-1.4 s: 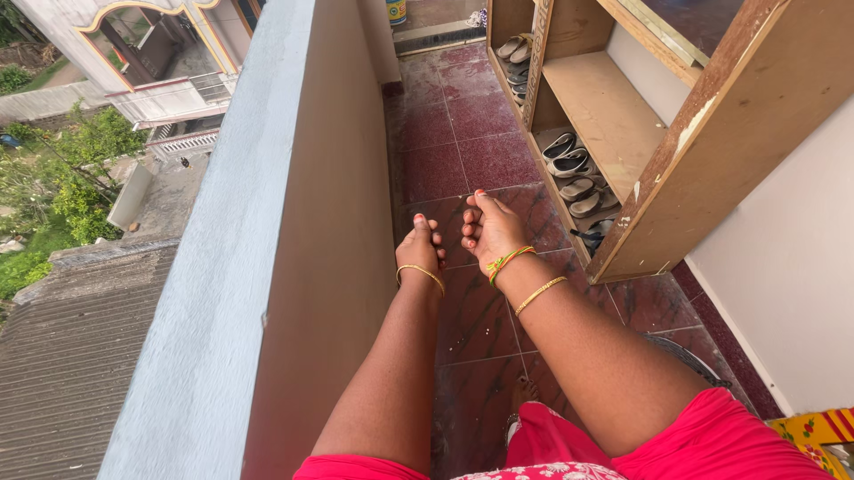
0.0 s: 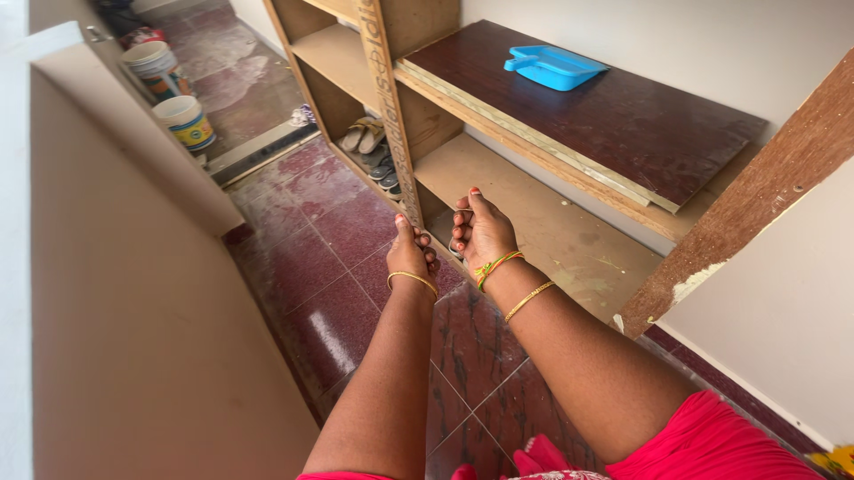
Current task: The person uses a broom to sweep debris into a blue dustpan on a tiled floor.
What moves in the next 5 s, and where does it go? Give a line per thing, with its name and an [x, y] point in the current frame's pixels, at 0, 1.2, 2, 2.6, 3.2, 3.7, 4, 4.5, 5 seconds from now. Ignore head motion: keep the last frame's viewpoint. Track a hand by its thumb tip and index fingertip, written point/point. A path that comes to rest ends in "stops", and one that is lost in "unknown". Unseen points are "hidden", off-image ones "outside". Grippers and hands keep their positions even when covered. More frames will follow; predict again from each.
blue plastic dustpan: [555, 67] [555, 67] [555, 67] [534, 88] [531, 129] [576, 231] [672, 325] outside outside
left hand: [398, 218]/[418, 234] [472, 107]/[483, 113] [472, 93]/[481, 100] [516, 110]/[533, 127] [572, 134]/[581, 167] [640, 247]/[645, 291] [778, 375]/[750, 410] outside outside
right hand: [473, 190]/[463, 206] [547, 96]/[546, 126] [554, 88]/[548, 110] [563, 101]/[551, 119] [582, 140]/[574, 157] [638, 260]/[623, 284] [771, 396]/[729, 406] outside outside

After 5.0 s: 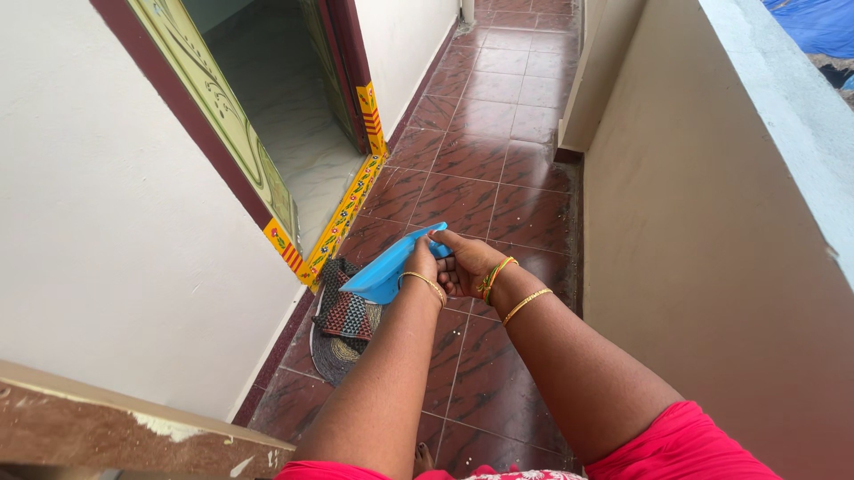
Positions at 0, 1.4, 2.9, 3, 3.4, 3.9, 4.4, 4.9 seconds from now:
blue plastic dustpan: [387, 268] [456, 140] [463, 62] [462, 54] [478, 34] [492, 23] [497, 9] outside
left hand: [426, 234]/[448, 247] [494, 136]/[499, 151] [494, 77]/[498, 82] [492, 68]/[496, 73] [504, 47]/[512, 50] [515, 36]/[522, 40] [518, 17]/[524, 26] [504, 12]/[507, 17]
right hand: [432, 231]/[435, 258] [504, 134]/[505, 139] [499, 65]/[496, 73] [497, 59]/[495, 67] [511, 38]/[508, 46] [522, 27]/[521, 36] [524, 12]/[523, 19] outside/[505, 6]

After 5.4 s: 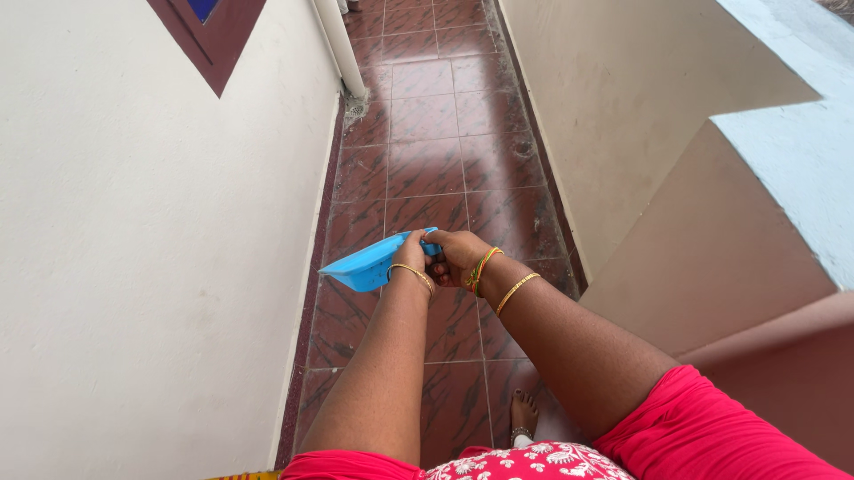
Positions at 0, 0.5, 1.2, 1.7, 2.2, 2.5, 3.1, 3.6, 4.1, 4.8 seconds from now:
blue plastic dustpan: [371, 263] [391, 209] [353, 175] [309, 172] [289, 177] [299, 153] [333, 103] [321, 81] [306, 78] [326, 56]
left hand: [422, 230]/[426, 245] [429, 180]/[438, 193] [389, 148]/[401, 158] [347, 146]/[358, 154] [320, 149]/[332, 157] [326, 127]/[338, 136] [355, 85]/[370, 90] [345, 62]/[357, 68] [327, 64]/[339, 69] [336, 44]/[348, 46]
right hand: [424, 233]/[428, 251] [437, 175]/[444, 189] [392, 141]/[397, 153] [349, 138]/[356, 150] [324, 136]/[331, 145] [334, 110]/[343, 118] [367, 70]/[373, 76] [354, 49]/[359, 57] [337, 44]/[344, 49] [348, 21]/[357, 25]

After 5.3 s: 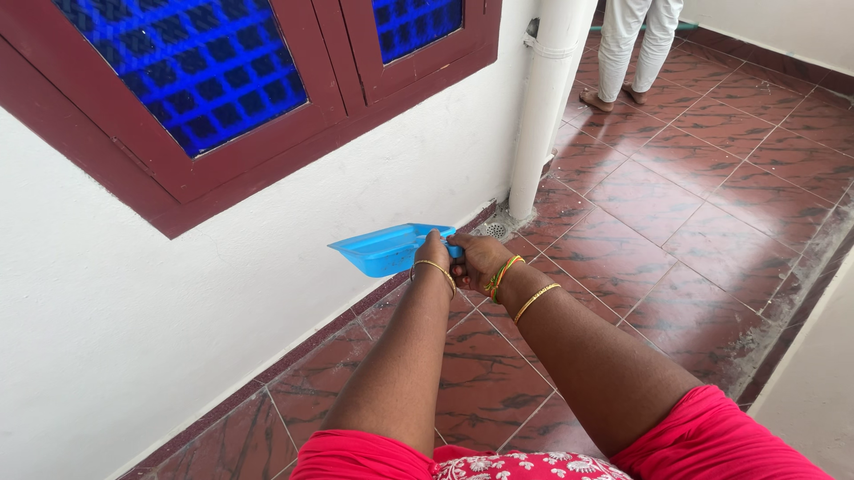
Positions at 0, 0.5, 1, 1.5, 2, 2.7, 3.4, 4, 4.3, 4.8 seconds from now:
blue plastic dustpan: [384, 251] [391, 226] [369, 213] [362, 218] [370, 215] [415, 187] [433, 191] [429, 194] [426, 191] [412, 189]
left hand: [437, 231]/[449, 242] [442, 210]/[452, 223] [421, 194]/[434, 210] [415, 198]/[423, 213] [408, 192]/[424, 205] [459, 168]/[467, 183] [475, 169]/[485, 180] [472, 170]/[482, 182] [468, 170]/[480, 181] [444, 170]/[464, 181]
right hand: [448, 236]/[450, 252] [451, 214]/[455, 229] [430, 197]/[431, 213] [420, 201]/[421, 214] [426, 188]/[430, 202] [472, 165]/[478, 178] [490, 163]/[494, 177] [486, 166]/[490, 180] [483, 165]/[487, 180] [468, 163]/[474, 176]

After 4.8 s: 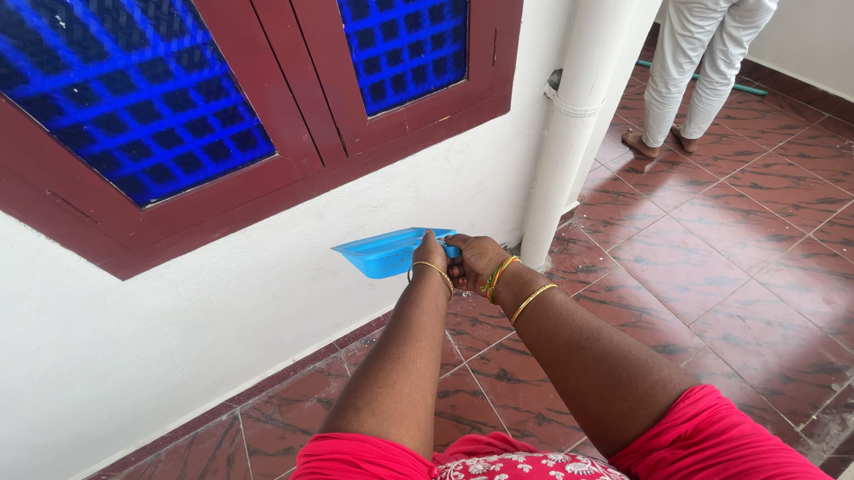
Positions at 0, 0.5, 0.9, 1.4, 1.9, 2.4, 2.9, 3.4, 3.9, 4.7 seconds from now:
blue plastic dustpan: [384, 253] [363, 262] [352, 270] [351, 263] [383, 241] [427, 233] [434, 229] [423, 244] [411, 262] [475, 259]
left hand: [428, 231]/[449, 246] [420, 237]/[428, 251] [397, 242]/[414, 257] [409, 236]/[415, 252] [422, 216]/[440, 228] [460, 205]/[476, 218] [472, 202]/[486, 213] [460, 215]/[476, 226] [447, 226]/[464, 237] [487, 220]/[508, 228]
right hand: [446, 236]/[450, 252] [422, 241]/[423, 258] [410, 247]/[413, 264] [410, 240]/[407, 258] [441, 219]/[446, 233] [485, 204]/[489, 216] [493, 201]/[497, 214] [482, 214]/[484, 228] [469, 227]/[473, 242] [526, 214]/[534, 226]

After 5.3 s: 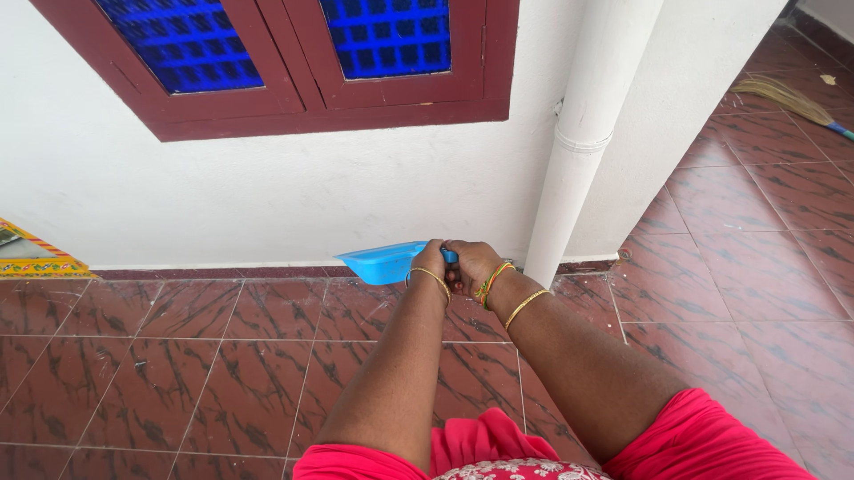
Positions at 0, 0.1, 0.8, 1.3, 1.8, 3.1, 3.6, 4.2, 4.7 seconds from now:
blue plastic dustpan: [386, 263] [383, 273] [411, 294] [506, 302] [571, 297] [680, 293] [801, 302] outside [819, 243]
left hand: [441, 239]/[449, 250] [438, 248]/[446, 260] [464, 272]/[477, 286] [554, 272]/[567, 286] [617, 276]/[629, 292] [737, 285]/[751, 302] outside outside outside
right hand: [445, 242]/[445, 256] [444, 253]/[441, 267] [477, 280]/[477, 294] [580, 277]/[580, 292] [652, 284]/[654, 299] [779, 290]/[781, 308] outside outside outside

